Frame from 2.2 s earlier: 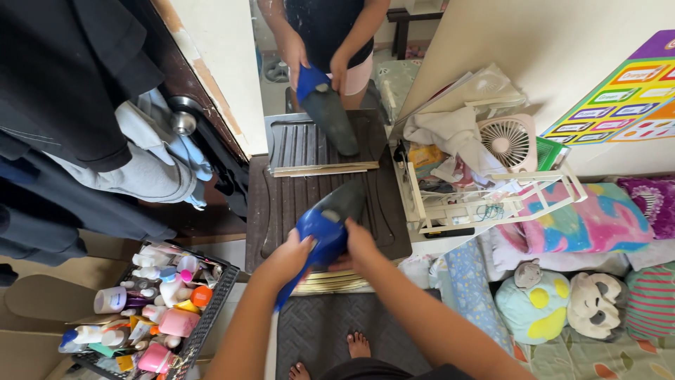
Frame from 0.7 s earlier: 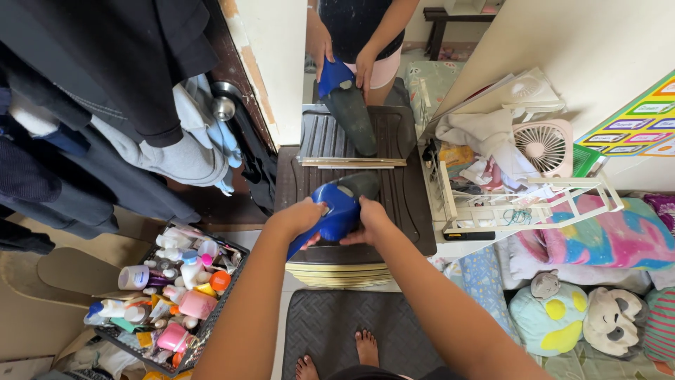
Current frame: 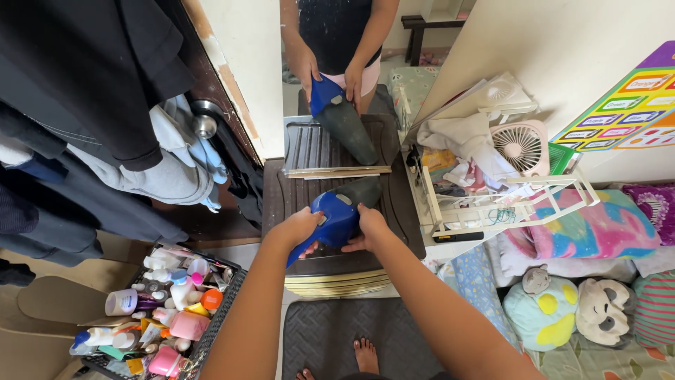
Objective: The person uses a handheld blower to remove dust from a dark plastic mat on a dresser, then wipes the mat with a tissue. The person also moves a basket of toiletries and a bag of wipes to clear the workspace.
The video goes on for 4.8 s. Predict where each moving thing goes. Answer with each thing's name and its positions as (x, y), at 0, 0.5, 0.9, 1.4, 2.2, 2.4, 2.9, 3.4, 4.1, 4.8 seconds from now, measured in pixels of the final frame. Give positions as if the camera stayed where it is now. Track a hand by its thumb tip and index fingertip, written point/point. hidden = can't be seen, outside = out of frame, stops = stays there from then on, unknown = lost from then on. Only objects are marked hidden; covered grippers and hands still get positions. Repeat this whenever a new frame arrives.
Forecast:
blue and gray handheld vacuum blower: (337, 214) (327, 241) (301, 275) (309, 266) (340, 252) (337, 255) (340, 252) (288, 262) (282, 256) (302, 217)
left hand: (322, 213)/(318, 223) (308, 240)/(306, 247) (278, 278)/(282, 276) (287, 270)/(290, 263) (318, 251)/(319, 245) (314, 258)/(316, 249) (318, 252)/(319, 248) (268, 268)/(269, 266) (264, 262)/(257, 266) (294, 220)/(273, 226)
right hand: (360, 204)/(359, 213) (351, 233)/(350, 239) (330, 269)/(325, 278) (338, 265)/(335, 273) (365, 256)/(355, 258) (360, 260)/(348, 260) (364, 257)/(355, 255) (315, 250)/(313, 258) (307, 245)/(299, 254) (324, 209)/(323, 205)

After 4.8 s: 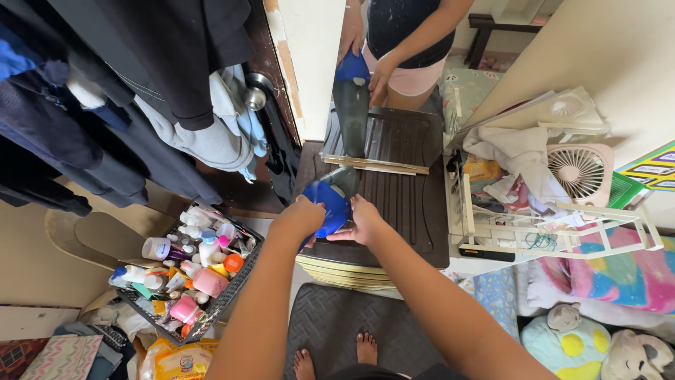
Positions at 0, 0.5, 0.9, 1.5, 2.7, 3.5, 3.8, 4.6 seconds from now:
blue and gray handheld vacuum blower: (329, 203) (314, 243) (315, 237) (329, 233) (327, 253) (360, 209) (358, 203) (358, 227)
left hand: (322, 204)/(300, 206) (303, 246)/(290, 248) (303, 243)/(290, 246) (316, 239)/(302, 236) (308, 251)/(306, 260) (351, 212)/(328, 203) (347, 219)/(332, 221) (344, 226)/(344, 231)
right hand: (352, 200)/(352, 195) (341, 245)/(345, 239) (341, 240)/(326, 245) (350, 235)/(335, 242) (348, 250)/(358, 256) (379, 221)/(359, 225) (377, 209)/(358, 217) (378, 221)/(390, 222)

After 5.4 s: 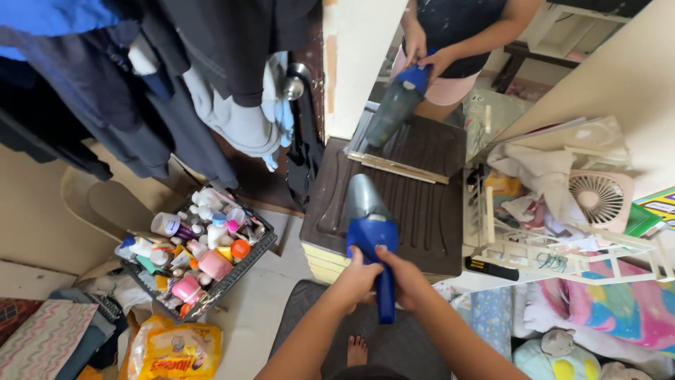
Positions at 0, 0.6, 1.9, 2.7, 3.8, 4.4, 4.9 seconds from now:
blue and gray handheld vacuum blower: (371, 230) (350, 226) (347, 208) (346, 190) (370, 212) (371, 220) (370, 244)
left hand: (374, 261)/(351, 248) (338, 251)/(330, 248) (323, 242)/(320, 225) (328, 233)/(323, 218) (346, 237)/(345, 225) (350, 245)/(347, 233) (350, 263)/(346, 256)
right hand: (380, 248)/(369, 260) (360, 241)/(354, 257) (357, 212)/(350, 226) (358, 191)/(351, 204) (378, 219)/(372, 237) (380, 228)/(378, 245) (385, 259)/(387, 270)

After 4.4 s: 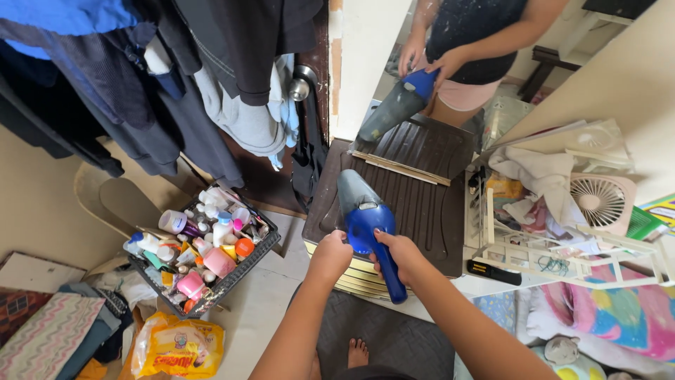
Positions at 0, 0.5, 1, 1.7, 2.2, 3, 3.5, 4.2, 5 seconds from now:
blue and gray handheld vacuum blower: (368, 221) (367, 244) (342, 280) (343, 287) (349, 268) (348, 262) (371, 312) (378, 314) (419, 272)
left hand: (346, 245)/(344, 233) (346, 262)/(342, 255) (318, 292)/(312, 283) (316, 310)/(316, 276) (322, 287)/(325, 272) (337, 270)/(326, 255) (356, 321)/(349, 300) (363, 313)/(359, 293) (411, 272)/(398, 265)
right hand: (377, 229)/(374, 246) (380, 260)/(381, 271) (348, 298)/(344, 312) (346, 294)/(334, 310) (351, 280)/(341, 294) (339, 268)/(327, 275) (360, 306)/(344, 306) (368, 303)/(353, 300) (406, 268)/(393, 269)

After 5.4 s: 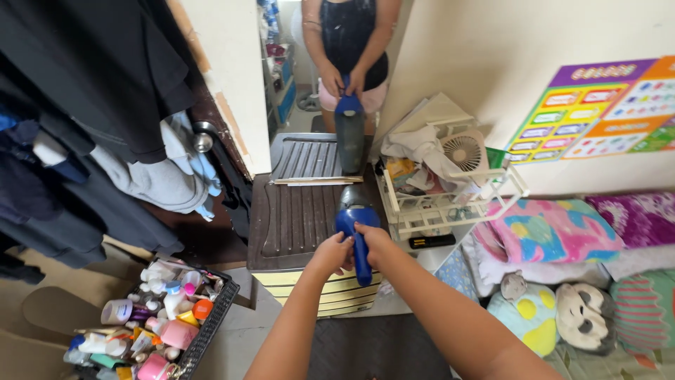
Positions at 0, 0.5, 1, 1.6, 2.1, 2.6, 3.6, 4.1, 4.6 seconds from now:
blue and gray handheld vacuum blower: (356, 218) (337, 217) (312, 216) (300, 210) (352, 248) (315, 243) (320, 246) (234, 328) outside
left hand: (352, 236)/(350, 240) (352, 243)/(342, 248) (323, 227)/(312, 218) (306, 229)/(301, 223) (367, 260)/(362, 279) (333, 251)/(328, 263) (328, 276)/(327, 276) (257, 336)/(230, 370) outside
right hand: (356, 222)/(352, 235) (341, 219)/(340, 234) (320, 217)/(326, 233) (305, 215)/(308, 229) (367, 252)/(369, 268) (327, 245)/(338, 257) (336, 279)/(337, 277) outside/(251, 348) outside

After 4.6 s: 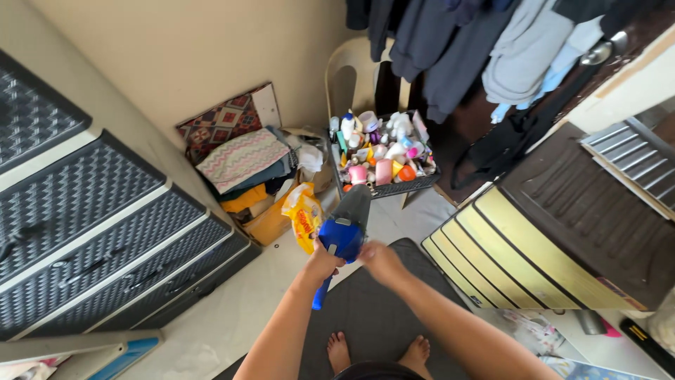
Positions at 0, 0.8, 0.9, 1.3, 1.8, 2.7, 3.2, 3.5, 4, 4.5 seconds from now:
blue and gray handheld vacuum blower: (343, 234) (317, 250) (319, 255) (324, 254) (319, 256) (331, 275) (331, 275) (331, 275) hidden hidden
left hand: (344, 263)/(310, 237) (312, 266)/(294, 248) (316, 268)/(298, 251) (320, 266)/(309, 249) (308, 264)/(304, 254) (372, 293)/(380, 289) (449, 371)/(456, 373) outside (497, 378)/(501, 373) (499, 368)/(500, 359)
right hand: (356, 264)/(358, 259) (318, 253)/(319, 239) (320, 254)/(320, 241) (326, 259)/(324, 246) (322, 266)/(321, 254) (380, 296)/(380, 292) (449, 377)/(451, 372) outside outside/(496, 374) (507, 360)/(509, 358)

